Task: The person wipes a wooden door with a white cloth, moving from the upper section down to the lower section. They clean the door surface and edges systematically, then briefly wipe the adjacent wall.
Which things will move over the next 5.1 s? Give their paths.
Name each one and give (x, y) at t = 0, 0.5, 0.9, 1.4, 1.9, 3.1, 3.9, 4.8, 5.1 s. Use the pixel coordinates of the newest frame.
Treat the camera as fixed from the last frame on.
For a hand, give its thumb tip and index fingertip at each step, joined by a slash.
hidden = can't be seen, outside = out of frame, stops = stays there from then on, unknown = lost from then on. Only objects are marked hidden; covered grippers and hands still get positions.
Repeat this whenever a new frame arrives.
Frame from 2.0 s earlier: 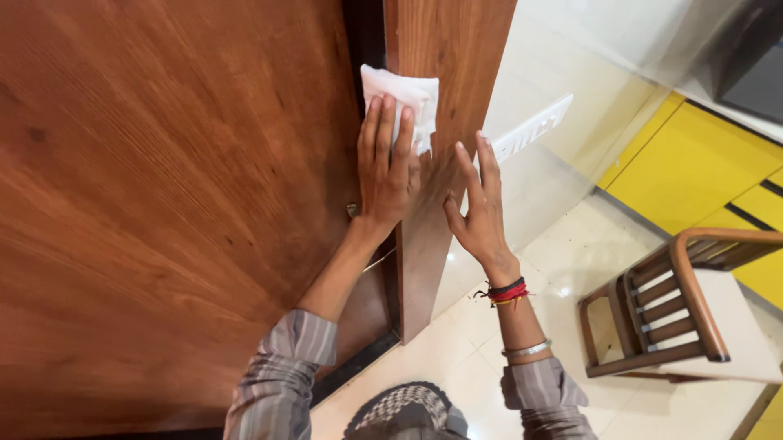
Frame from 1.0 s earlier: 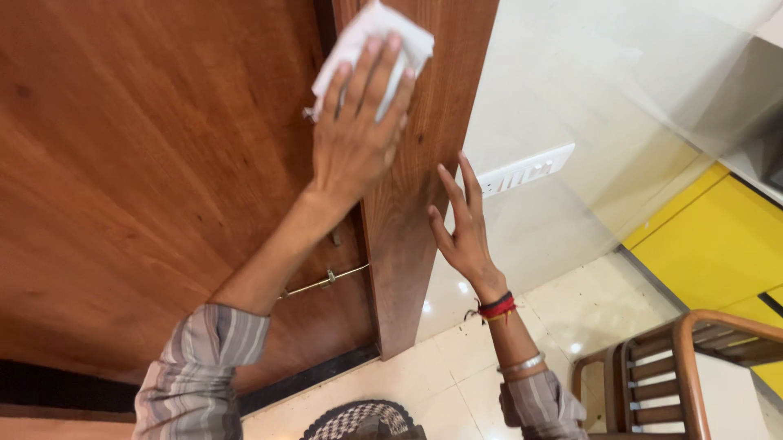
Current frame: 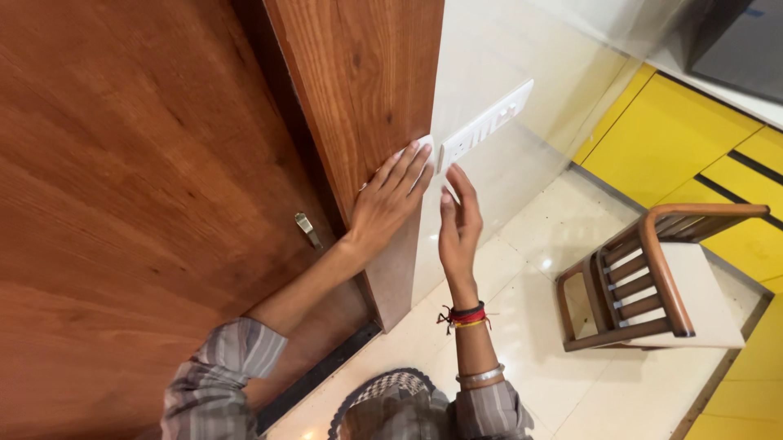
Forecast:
white cloth: (411, 155) (423, 186) (418, 195) (407, 202) (401, 209) (248, 245) (263, 302) (246, 248) (223, 294)
left hand: (410, 187)/(427, 153) (384, 196)/(368, 172) (378, 218)/(362, 195) (382, 225)/(366, 207) (389, 237)/(369, 209) (189, 346)/(196, 320) (192, 355)/(195, 330) (168, 327)/(144, 313) (174, 330)/(155, 319)
right hand: (445, 195)/(451, 166) (424, 184)/(432, 164) (418, 198)/(439, 173) (406, 207)/(429, 177) (397, 218)/(420, 186) (247, 270)/(261, 241) (266, 310)/(274, 280) (240, 258)/(248, 233) (221, 309)/(214, 293)

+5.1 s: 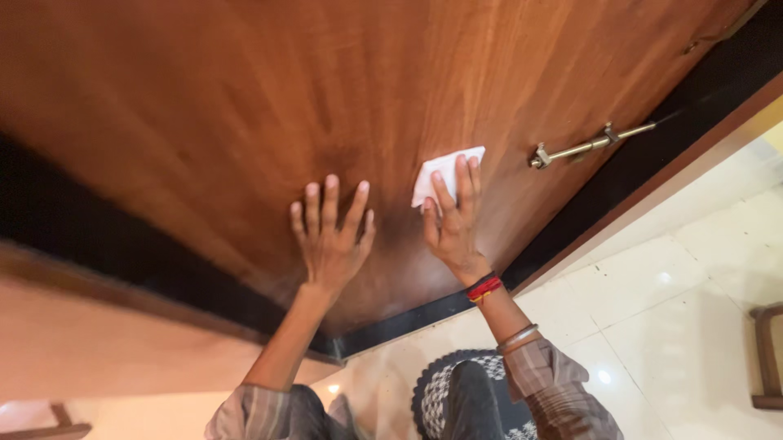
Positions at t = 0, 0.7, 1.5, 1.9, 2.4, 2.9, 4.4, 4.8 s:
white cloth: (445, 176) (422, 175) (431, 167) (483, 150) (529, 167) (530, 186) (376, 193) (432, 98)
left hand: (369, 212)/(365, 185) (346, 205)/(340, 171) (334, 211)/(325, 177) (330, 209)/(319, 178) (332, 203)/(320, 169) (325, 228)/(311, 199) stops
right hand: (432, 197)/(441, 169) (410, 192)/(412, 161) (420, 184)/(423, 156) (482, 168)/(486, 144) (526, 161)/(535, 154) (526, 171)/(533, 174) (359, 228)/(367, 183) (410, 127)/(442, 84)

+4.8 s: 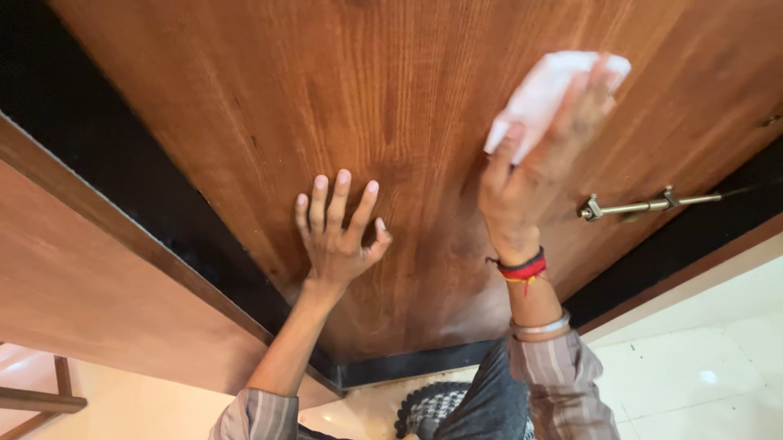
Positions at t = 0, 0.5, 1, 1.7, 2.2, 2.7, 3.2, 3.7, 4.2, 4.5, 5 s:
white cloth: (551, 100) (548, 120) (465, 153) (518, 144) (556, 158) (559, 159) (551, 167) (544, 174) (535, 186) (530, 183) (535, 164)
left hand: (379, 217)/(374, 185) (359, 221)/(333, 188) (351, 223)/(320, 190) (379, 182)/(371, 150) (457, 170)/(481, 138) (475, 168)/(488, 135) (480, 164)/(496, 131) (475, 160)/(494, 124) (474, 164)/(493, 127) (470, 164)/(490, 127) (472, 176)/(489, 142)
right hand: (516, 128)/(567, 88) (502, 150)/(546, 112) (434, 179)/(445, 139) (491, 169)/(509, 129) (532, 177)/(549, 146) (535, 176)/(558, 144) (531, 181)/(557, 151) (522, 187)/(550, 156) (518, 195)/(546, 166) (517, 189)/(548, 160) (518, 172)/(549, 140)

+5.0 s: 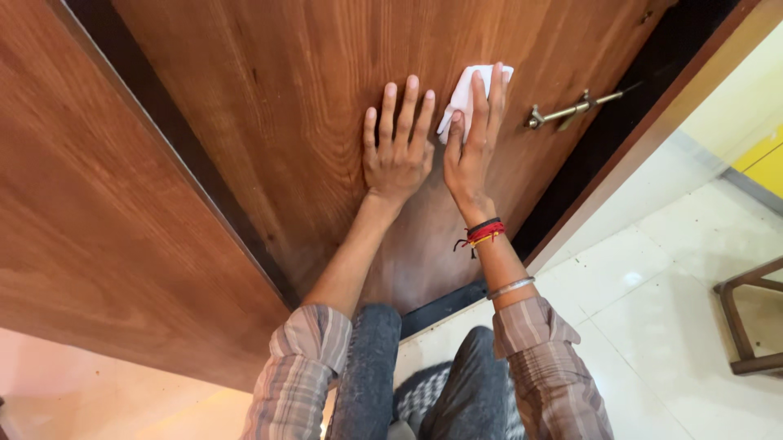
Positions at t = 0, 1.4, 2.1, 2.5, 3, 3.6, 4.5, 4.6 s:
white cloth: (471, 99) (403, 128) (409, 137) (365, 122) (358, 157) (318, 144) (295, 138) (310, 122)
left hand: (419, 126)/(427, 89) (366, 173)/(362, 140) (346, 196)/(327, 158) (312, 232)/(332, 184) (306, 279)/(311, 233) (262, 295)/(284, 264) (234, 238)/(217, 204) (237, 239)/(220, 205)
right hand: (458, 111)/(478, 74) (392, 152)/(394, 121) (397, 150)/(408, 118) (354, 148)/(355, 115) (345, 177)/(352, 147) (307, 170)/(303, 138) (286, 159)/(282, 126) (298, 140)/(302, 105)

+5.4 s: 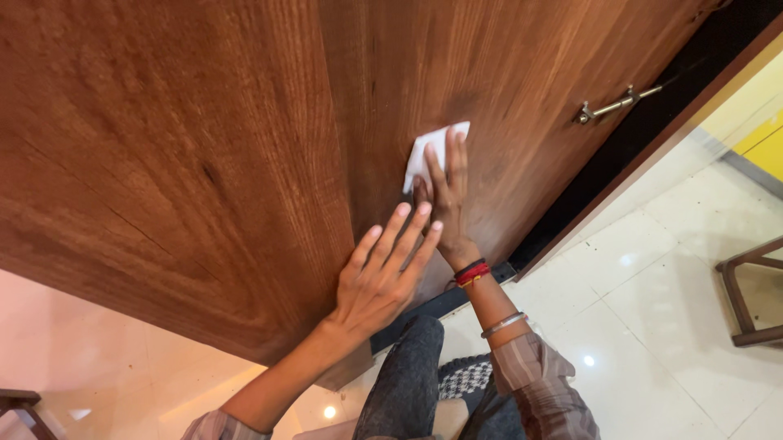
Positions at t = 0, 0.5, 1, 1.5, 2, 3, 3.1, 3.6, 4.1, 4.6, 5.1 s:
white cloth: (434, 154) (442, 119) (480, 119) (524, 126) (539, 127) (530, 151) (539, 141) (533, 134) (524, 70) (534, 103) (472, 128)
left hand: (412, 252)/(434, 220) (418, 253)/(445, 215) (455, 218)/(449, 164) (459, 193)/(439, 147) (476, 187)/(450, 140) (478, 192)/(452, 143) (478, 193)/(454, 143) (474, 190)/(452, 142) (474, 194)/(449, 144) (484, 220)/(457, 153) (465, 277)/(479, 224)
right hand: (418, 174)/(427, 145) (428, 147)/(437, 112) (466, 138)/(486, 106) (512, 138)/(536, 112) (527, 138)/(553, 112) (516, 164)/(542, 140) (525, 152)/(554, 127) (518, 155)/(546, 123) (502, 108)/(519, 63) (517, 123)/(543, 91) (457, 148)/(473, 120)

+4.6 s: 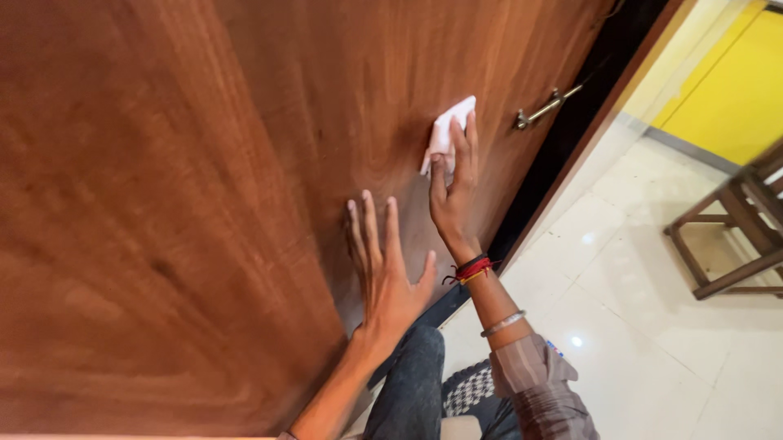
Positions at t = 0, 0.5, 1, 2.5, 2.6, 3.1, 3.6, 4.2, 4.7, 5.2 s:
white cloth: (449, 132) (398, 167) (370, 195) (296, 253) (304, 282) (265, 247) (271, 245) (254, 294) (269, 327) (215, 296)
left hand: (430, 253)/(388, 197) (422, 317)/(420, 267) (329, 355)/(336, 332) (277, 349)/(233, 337) (278, 349)/(232, 336) (270, 351)/(226, 341) (258, 354)/(195, 360) (232, 381)/(173, 374) (233, 382)/(186, 370) (236, 389)/(211, 363)
right hand: (439, 153)/(454, 121) (390, 187)/(397, 159) (377, 217)/(376, 193) (289, 298)/(282, 259) (293, 319)/(284, 287) (265, 297)/(257, 238) (268, 291)/(257, 244) (256, 334)/(233, 306) (269, 365)/(232, 353) (228, 342)/(175, 328)

